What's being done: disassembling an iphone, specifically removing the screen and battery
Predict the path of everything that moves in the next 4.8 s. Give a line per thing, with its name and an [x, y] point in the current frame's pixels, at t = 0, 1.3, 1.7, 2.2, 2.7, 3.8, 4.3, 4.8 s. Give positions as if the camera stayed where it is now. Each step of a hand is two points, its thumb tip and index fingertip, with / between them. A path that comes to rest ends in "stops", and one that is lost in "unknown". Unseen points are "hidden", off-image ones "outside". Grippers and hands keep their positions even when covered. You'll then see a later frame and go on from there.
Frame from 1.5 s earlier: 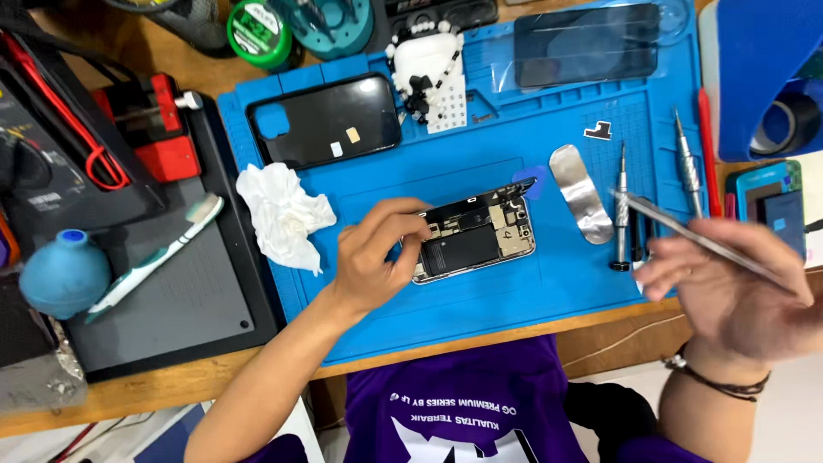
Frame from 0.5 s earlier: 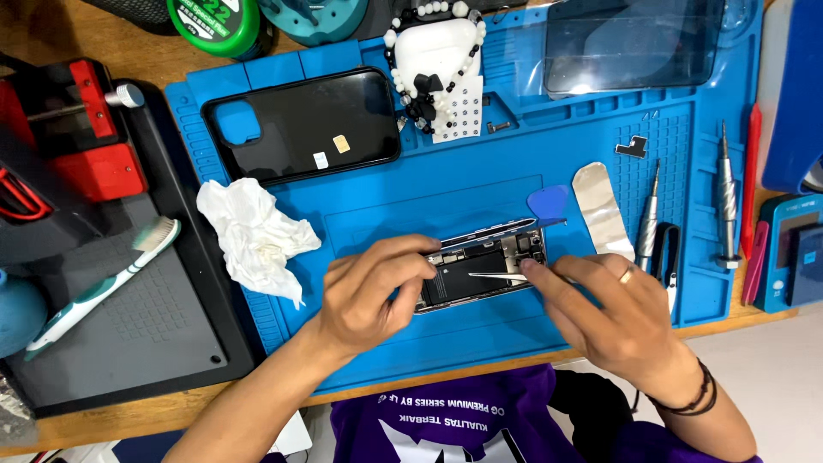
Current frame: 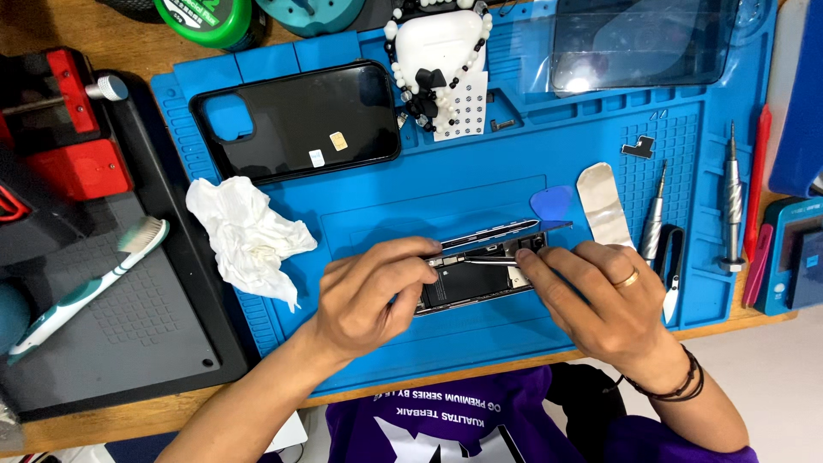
metal tweezers: [509, 262] [506, 264] [499, 262] [552, 274] [493, 262] [502, 270] stops
left hand: [420, 256]/[440, 274] [463, 299]/[448, 269] [462, 299]/[450, 271] [467, 304]/[448, 269] [468, 308]/[447, 267] stops
right hand: [540, 266]/[525, 259] [528, 268]/[527, 256] [521, 268]/[518, 249] [512, 268]/[519, 264] [521, 262]/[516, 248] [531, 261]/[521, 252] [532, 264]/[519, 254] [536, 265]/[516, 253]

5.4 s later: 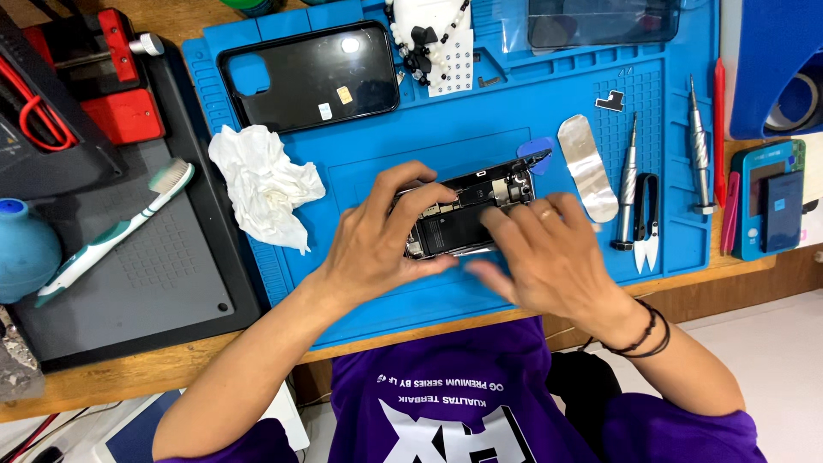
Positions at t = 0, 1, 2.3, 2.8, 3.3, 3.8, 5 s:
opened iPhone: [468, 217] [460, 216] [480, 216] [484, 213] [472, 216] [468, 211] [447, 208]
metal tweezers: [484, 251] [465, 231] [612, 175] [612, 175] [612, 175] [599, 202] [611, 214]
left hand: [464, 255]/[445, 192] [458, 245]/[446, 193] [428, 195]/[457, 171] [455, 254]/[510, 155] [463, 232]/[477, 132] [446, 185]/[457, 166] [437, 182]/[450, 179]
right hand: [486, 240]/[494, 223] [451, 246]/[470, 211] [560, 204]/[574, 190] [510, 238]/[552, 247] [528, 229]/[551, 233] [593, 194]/[615, 191] [626, 215]/[623, 205]

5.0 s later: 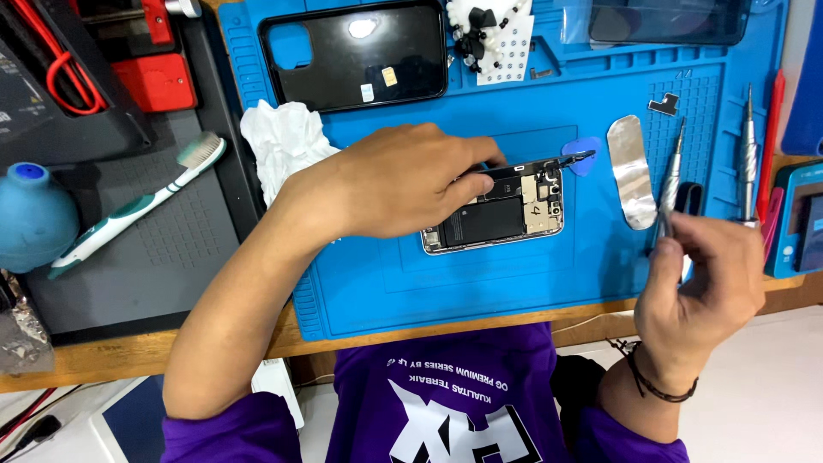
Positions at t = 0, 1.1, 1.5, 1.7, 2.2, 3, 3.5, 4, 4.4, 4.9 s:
opened iPhone: [492, 210] [506, 212] [502, 214] [502, 215] [502, 216] [523, 210] stops
metal tweezers: [664, 229] [565, 257] [556, 247] [555, 248] [562, 251] [514, 258] [491, 246] [488, 250] [484, 249] [482, 247]
left hand: [488, 183]/[495, 179] [490, 182]/[507, 158] [464, 246]/[519, 160] [465, 246]/[520, 160] [481, 204]/[516, 156] [511, 188]/[514, 166] stops
right hand: [675, 230]/[672, 219] [563, 264]/[566, 248] [559, 250]/[560, 237] [561, 253]/[560, 241] [567, 256]/[567, 241] [527, 259]/[518, 252] [519, 255]/[499, 239] [520, 275]/[494, 244] [507, 264]/[492, 246] [508, 272]/[488, 244]

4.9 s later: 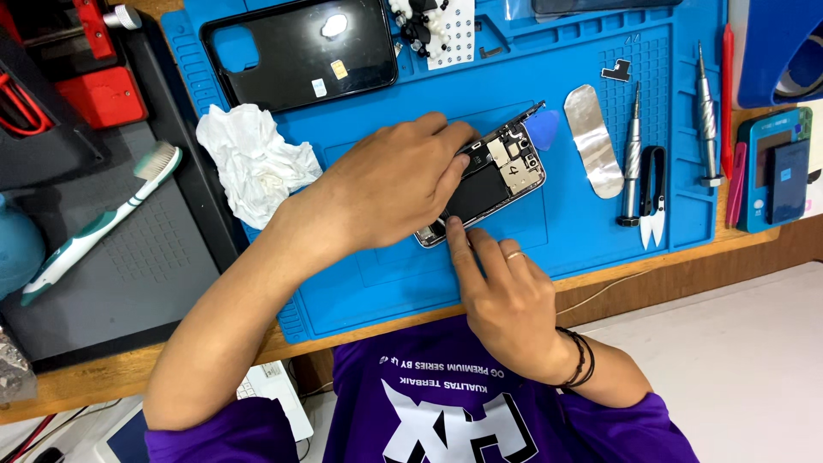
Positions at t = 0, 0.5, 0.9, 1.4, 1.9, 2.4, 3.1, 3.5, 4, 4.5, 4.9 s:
metal tweezers: [444, 224] [445, 226] [441, 224] [465, 241] [459, 250] [471, 256] [451, 234] [450, 237] [458, 233] [464, 236] [461, 239]
right hand: [476, 247]/[454, 221] [490, 250]/[456, 225] [479, 259]/[452, 225] [479, 247]/[452, 226] [481, 263]/[446, 228] [474, 243]/[451, 236] [486, 256]/[463, 231] [474, 254]/[458, 236] [482, 245]/[465, 230] [469, 247]/[475, 223] [491, 248]/[467, 237]

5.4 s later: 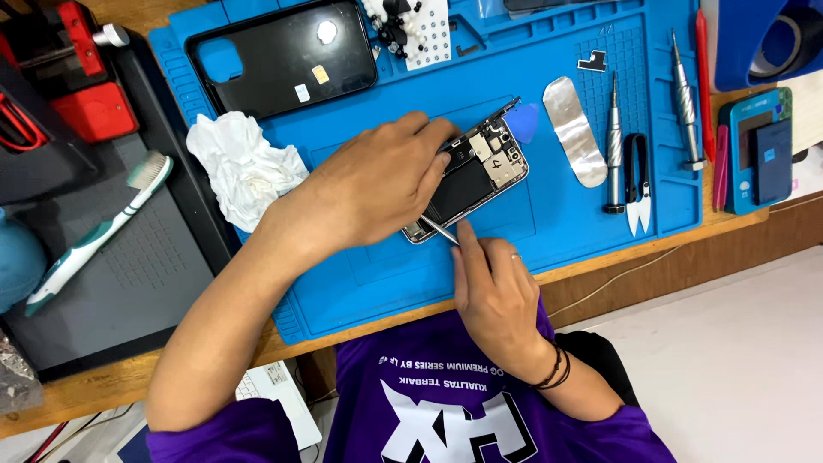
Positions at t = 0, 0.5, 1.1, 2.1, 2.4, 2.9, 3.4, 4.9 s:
right hand: [446, 249]/[461, 225] [461, 240]/[459, 242] [466, 240]/[460, 226] [466, 239]/[467, 237] [469, 239]/[467, 234] [484, 240]/[466, 234] [460, 244]/[464, 235] [466, 240]/[469, 230]

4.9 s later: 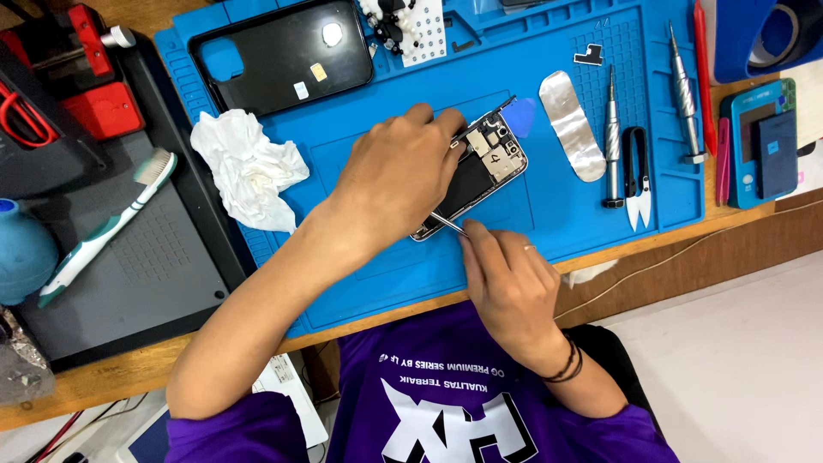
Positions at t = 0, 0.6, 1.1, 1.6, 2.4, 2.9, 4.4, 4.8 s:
metal tweezers: [458, 229] [466, 238] [450, 229] [451, 227] [517, 200] [522, 193] [457, 229] [464, 229]
right hand: [464, 232]/[467, 222] [483, 244]/[473, 232] [476, 233]/[460, 224] [476, 238]/[458, 219] [547, 211]/[530, 197] [554, 203]/[534, 189] [482, 239]/[465, 224] [482, 237]/[471, 224]

